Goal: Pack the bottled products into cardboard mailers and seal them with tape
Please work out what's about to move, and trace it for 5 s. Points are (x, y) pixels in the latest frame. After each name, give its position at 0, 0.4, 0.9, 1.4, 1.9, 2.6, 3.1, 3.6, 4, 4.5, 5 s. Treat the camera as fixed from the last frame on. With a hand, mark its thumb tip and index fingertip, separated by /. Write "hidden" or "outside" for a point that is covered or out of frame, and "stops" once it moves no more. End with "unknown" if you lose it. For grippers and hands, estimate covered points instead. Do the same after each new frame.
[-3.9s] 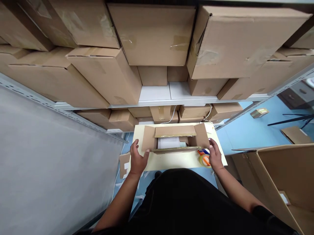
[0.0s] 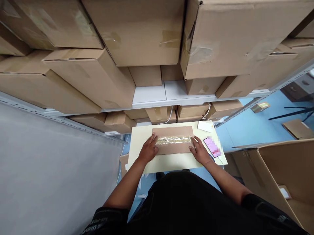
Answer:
blue and orange tape dispenser: (210, 159) (203, 156) (204, 156) (210, 155) (170, 138) (161, 139) (157, 138) stops
left hand: (155, 146)/(158, 136) (156, 145)/(158, 136) (157, 145)/(158, 136) (157, 145)/(160, 137) (160, 145)/(164, 140) (158, 135)/(159, 137) (154, 134)/(157, 135) (153, 133)/(156, 134) (153, 136)/(155, 136) stops
right hand: (191, 147)/(192, 138) (204, 161)/(204, 158) (208, 157)/(209, 154) (212, 155)/(213, 152) (180, 140)/(178, 129) (174, 140)/(170, 129) (170, 139)/(166, 128) stops

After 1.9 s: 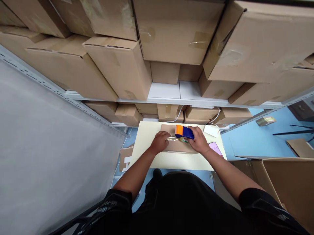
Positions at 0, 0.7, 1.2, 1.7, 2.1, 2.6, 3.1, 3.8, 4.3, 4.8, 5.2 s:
blue and orange tape dispenser: (184, 133) (174, 132) (170, 131) (170, 131) (170, 130) (170, 131) (171, 131) (171, 132) (175, 135) stops
left hand: (167, 140)/(172, 137) (168, 130)/(168, 132) (164, 128)/(166, 131) (164, 127)/(166, 130) (163, 130)/(164, 131) (164, 130)/(164, 132) (163, 132)/(164, 132) (160, 132)/(160, 132) (152, 136)/(153, 136) (161, 138)/(159, 134) (171, 147)/(170, 129)
right hand: (189, 138)/(188, 127) (183, 138)/(180, 126) (179, 136)/(177, 125) (178, 136)/(176, 125) (178, 136)/(176, 125) (179, 137)/(175, 126) (179, 137)/(176, 126) (179, 138)/(176, 127) (185, 140)/(179, 129) (179, 141)/(177, 131) (178, 141)/(177, 131)

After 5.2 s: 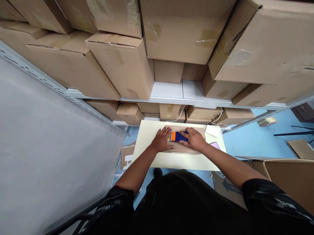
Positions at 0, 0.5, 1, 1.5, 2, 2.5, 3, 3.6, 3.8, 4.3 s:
small cardboard mailer box with white label: (183, 140) (184, 140) (188, 139) stops
blue and orange tape dispenser: (179, 136) (184, 137) (202, 137) (225, 138) (230, 139) (220, 138) (219, 138) (216, 134) (217, 135) (218, 163)
left hand: (173, 147)/(172, 129) (174, 146)/(171, 130) (173, 145)/(170, 129) (172, 144)/(170, 129) (172, 144)/(170, 129) (175, 143)/(172, 129) (203, 145)/(203, 134) stops
right hand: (180, 141)/(179, 131) (185, 142)/(183, 131) (201, 141)/(198, 131) (221, 141)/(216, 132) (224, 143)/(219, 134) (214, 143)/(210, 134) (212, 143)/(209, 135) (208, 141)/(206, 136) (211, 150)/(209, 146) (213, 161)/(210, 154)

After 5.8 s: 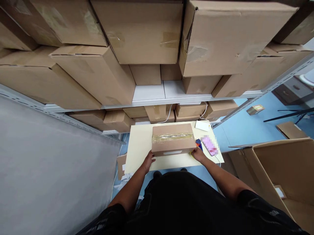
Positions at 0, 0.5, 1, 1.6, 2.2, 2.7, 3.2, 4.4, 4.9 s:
small cardboard mailer box with white label: (173, 139) hidden hidden (171, 142) (171, 140) (171, 140) (167, 141) (168, 142) (162, 143)
blue and orange tape dispenser: (198, 145) (198, 145) (198, 145) (199, 150) (203, 142) (205, 143) (204, 149) (196, 165) (196, 165)

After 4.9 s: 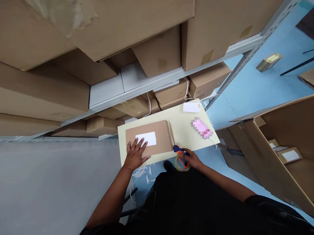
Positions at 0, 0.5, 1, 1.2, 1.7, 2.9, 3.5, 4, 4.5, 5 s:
small cardboard mailer box with white label: (149, 139) (150, 132) (152, 129) (153, 129) (154, 131) (154, 134) (157, 128) (157, 128) (157, 128) (159, 133)
blue and orange tape dispenser: (181, 159) (181, 148) (180, 149) (179, 155) (178, 154) (178, 139) (176, 166) (177, 162) (179, 158) (187, 139)
left hand: (148, 156)/(147, 143) (153, 148)/(149, 135) (154, 145)/(150, 132) unknown
right hand: (181, 155)/(181, 149) (182, 144)/(182, 139) (181, 146)/(183, 141) (181, 153)/(182, 146) (180, 152)/(182, 146) (179, 136)/(179, 133) (177, 163)/(178, 154) (179, 159)/(179, 151) (181, 154)/(182, 149) (186, 134)/(186, 134)

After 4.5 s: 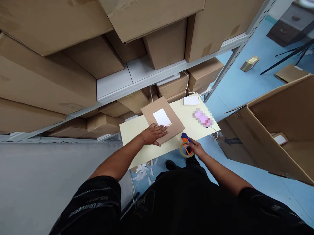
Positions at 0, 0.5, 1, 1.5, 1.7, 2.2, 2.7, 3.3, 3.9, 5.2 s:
small cardboard mailer box with white label: (162, 120) (165, 124) (167, 123) (170, 123) (170, 123) (167, 123) (163, 123) (163, 121) (165, 119) (165, 124)
blue and orange tape dispenser: (186, 146) (192, 127) (192, 152) (192, 145) (192, 145) (192, 140) (184, 121) (184, 150) (186, 151) (193, 125)
left hand: (161, 145)/(169, 134) (188, 139)/(181, 125) (189, 135)/(181, 123) (194, 128)/(185, 116) (172, 141)/(174, 124) (156, 147)/(161, 131) (175, 146)/(168, 131) (176, 143)/(170, 127) (179, 139)/(171, 124) (184, 142)/(180, 125)
right hand: (187, 142)/(187, 138) (191, 122)/(190, 124) (195, 147)/(191, 142) (194, 140)/(192, 135) (194, 141)/(193, 136) (194, 135)/(193, 132) (185, 117)/(185, 117) (185, 146)/(183, 142) (187, 147)/(186, 142) (193, 121)/(193, 119)

